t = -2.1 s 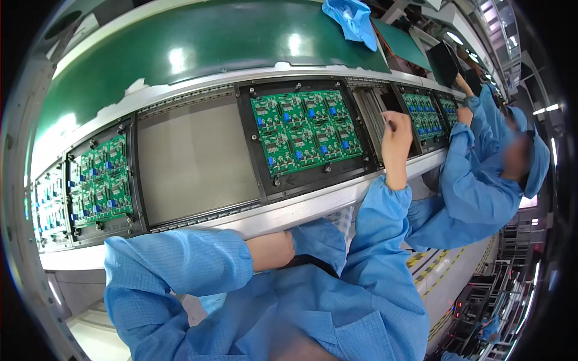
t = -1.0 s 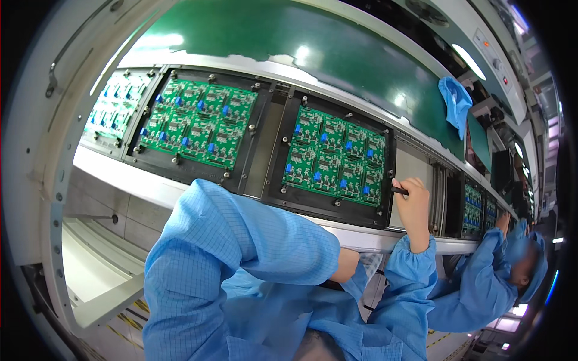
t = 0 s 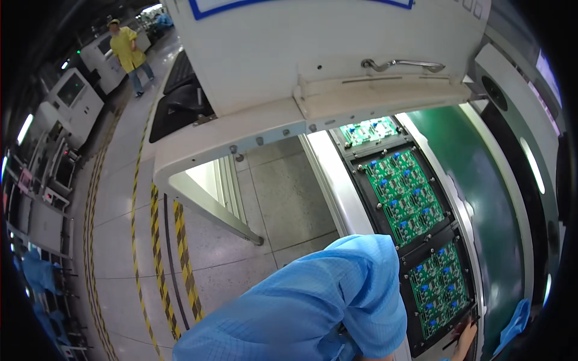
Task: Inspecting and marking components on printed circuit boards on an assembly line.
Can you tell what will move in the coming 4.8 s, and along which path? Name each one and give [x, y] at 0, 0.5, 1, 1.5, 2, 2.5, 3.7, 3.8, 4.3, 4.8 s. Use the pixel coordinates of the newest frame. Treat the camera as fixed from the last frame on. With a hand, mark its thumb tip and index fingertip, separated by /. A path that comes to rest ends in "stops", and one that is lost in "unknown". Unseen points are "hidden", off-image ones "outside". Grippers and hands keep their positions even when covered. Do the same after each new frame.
black marker pen: [451, 343] [482, 297] [491, 304] [496, 310] [500, 311] [500, 313] hidden hidden hidden hidden
left hand: outside [371, 340]/[371, 339] [398, 344]/[399, 345] [402, 360]/[405, 360] outside [417, 356]/outside outside stops
right hand: [472, 315]/[466, 319] [480, 291]/[474, 297] [492, 299]/[486, 306] [496, 308]/[492, 310] [496, 312]/[500, 312] [497, 314]/[500, 313] [476, 353]/[479, 356] [476, 353]/[479, 357] [476, 357]/outside [477, 357]/[478, 360]

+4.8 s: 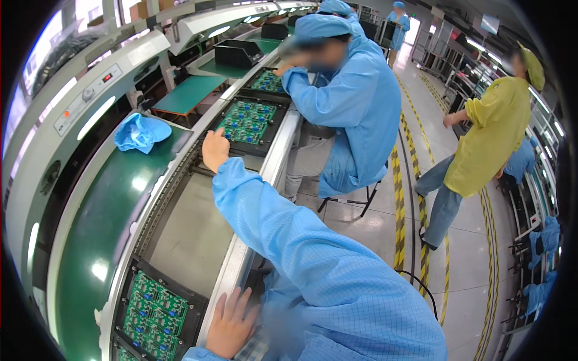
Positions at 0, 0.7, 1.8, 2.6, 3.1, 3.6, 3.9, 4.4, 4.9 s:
black marker pen: hidden hidden hidden hidden hidden [129, 258] [138, 241] [141, 251] [146, 251]
black carrier tray with green circuit boards: [245, 122] [225, 158] [218, 174] [194, 234] [198, 234] [196, 239] stops
left hand: [255, 324]/[258, 308] [252, 326]/[254, 312] [234, 326]/[217, 307] [236, 337]/[214, 321] [236, 335]/[212, 319] [232, 332]/[209, 316] [228, 329]/[212, 313] [229, 322]/[222, 304] [229, 323]/[223, 306]
right hand: [210, 147]/[213, 139] [182, 189]/[182, 186] [169, 217]/[171, 211] [152, 279]/[155, 276] [148, 280]/[151, 275] [122, 266]/[133, 263] [122, 232]/[137, 239] [130, 251]/[138, 247] [133, 248]/[143, 246]

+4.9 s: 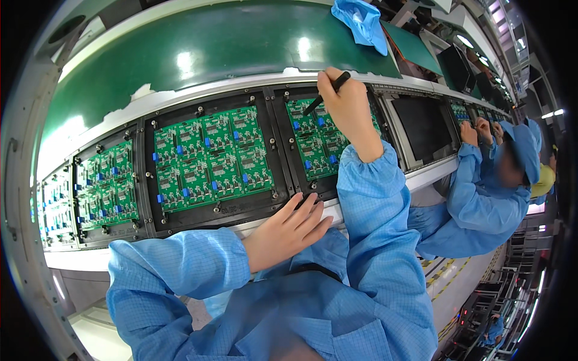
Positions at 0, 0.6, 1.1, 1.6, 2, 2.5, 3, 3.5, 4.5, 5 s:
black marker pen: [326, 94] [344, 92] [345, 92] [364, 93] [369, 95] [405, 102] [398, 93] [409, 106] [404, 135] [404, 134]
right hand: [321, 77]/[327, 87] [340, 75]/[345, 87] [340, 77]/[346, 91] [361, 77]/[364, 89] [365, 80]/[366, 92] [411, 84]/[405, 99] [390, 83]/[387, 92] [410, 90]/[402, 104] [409, 113]/[401, 129] [408, 114]/[399, 128]

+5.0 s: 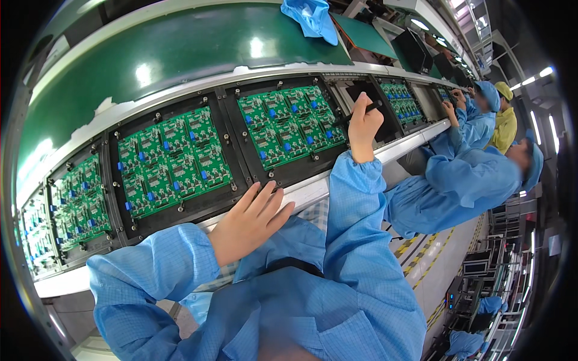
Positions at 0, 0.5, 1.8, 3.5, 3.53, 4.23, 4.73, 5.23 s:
black marker pen: [359, 114] [360, 114] [334, 119] [305, 141] [302, 142] [331, 103] [305, 83] [309, 82]
right hand: [359, 93]/[353, 109] [363, 95]/[355, 110] [334, 97]/[330, 114] [301, 120]/[303, 136] [297, 120]/[301, 138] [327, 83]/[322, 73] [305, 93]/[297, 82] [304, 86]/[299, 80]

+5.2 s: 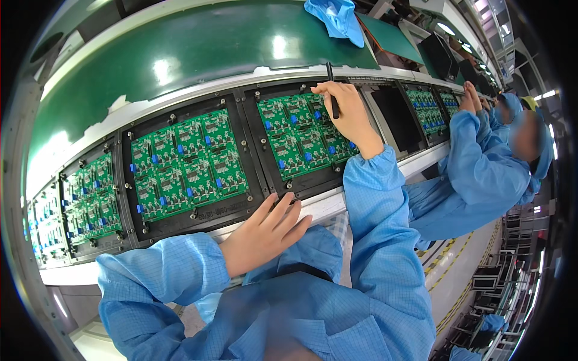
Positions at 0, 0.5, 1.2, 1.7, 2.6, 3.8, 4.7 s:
black marker pen: [332, 90] [336, 90] [353, 88] [387, 116] [396, 105] [421, 142] hidden
right hand: [327, 95]/[322, 88] [329, 95]/[323, 90] [346, 85]/[339, 78] [383, 110]/[379, 95] [389, 100]/[391, 97] [417, 134]/[414, 123] [398, 117]/[399, 107]

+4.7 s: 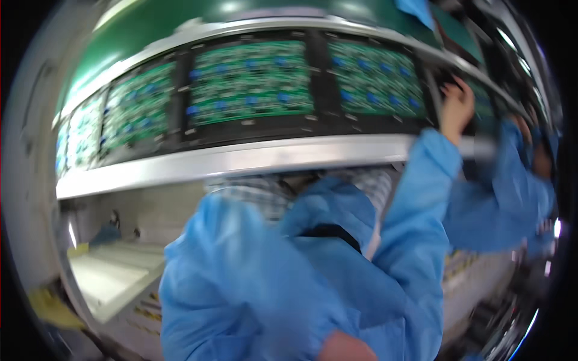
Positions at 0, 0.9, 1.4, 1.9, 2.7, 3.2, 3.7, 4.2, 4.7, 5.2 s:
black marker pen: hidden [469, 96] [466, 95] [464, 93] [463, 108] [459, 100] [453, 90] hidden hidden hidden
left hand: [327, 323]/[345, 316] [301, 192]/[305, 186] [293, 181]/[293, 172] [310, 177]/[293, 158] [294, 202]/[275, 175] [298, 201]/[275, 174] [307, 195]/[285, 167] [336, 226]/[302, 205] [335, 231]/[309, 209] [321, 226]/[296, 206]
right hand: [457, 89]/[458, 81] [471, 94]/[472, 92] [466, 91]/[467, 88] [465, 91]/[465, 86] [459, 97]/[456, 92] [451, 88]/[446, 84] [446, 82]/[441, 77] [487, 132]/[479, 125] [496, 156]/[484, 154] [471, 122]/[467, 113]

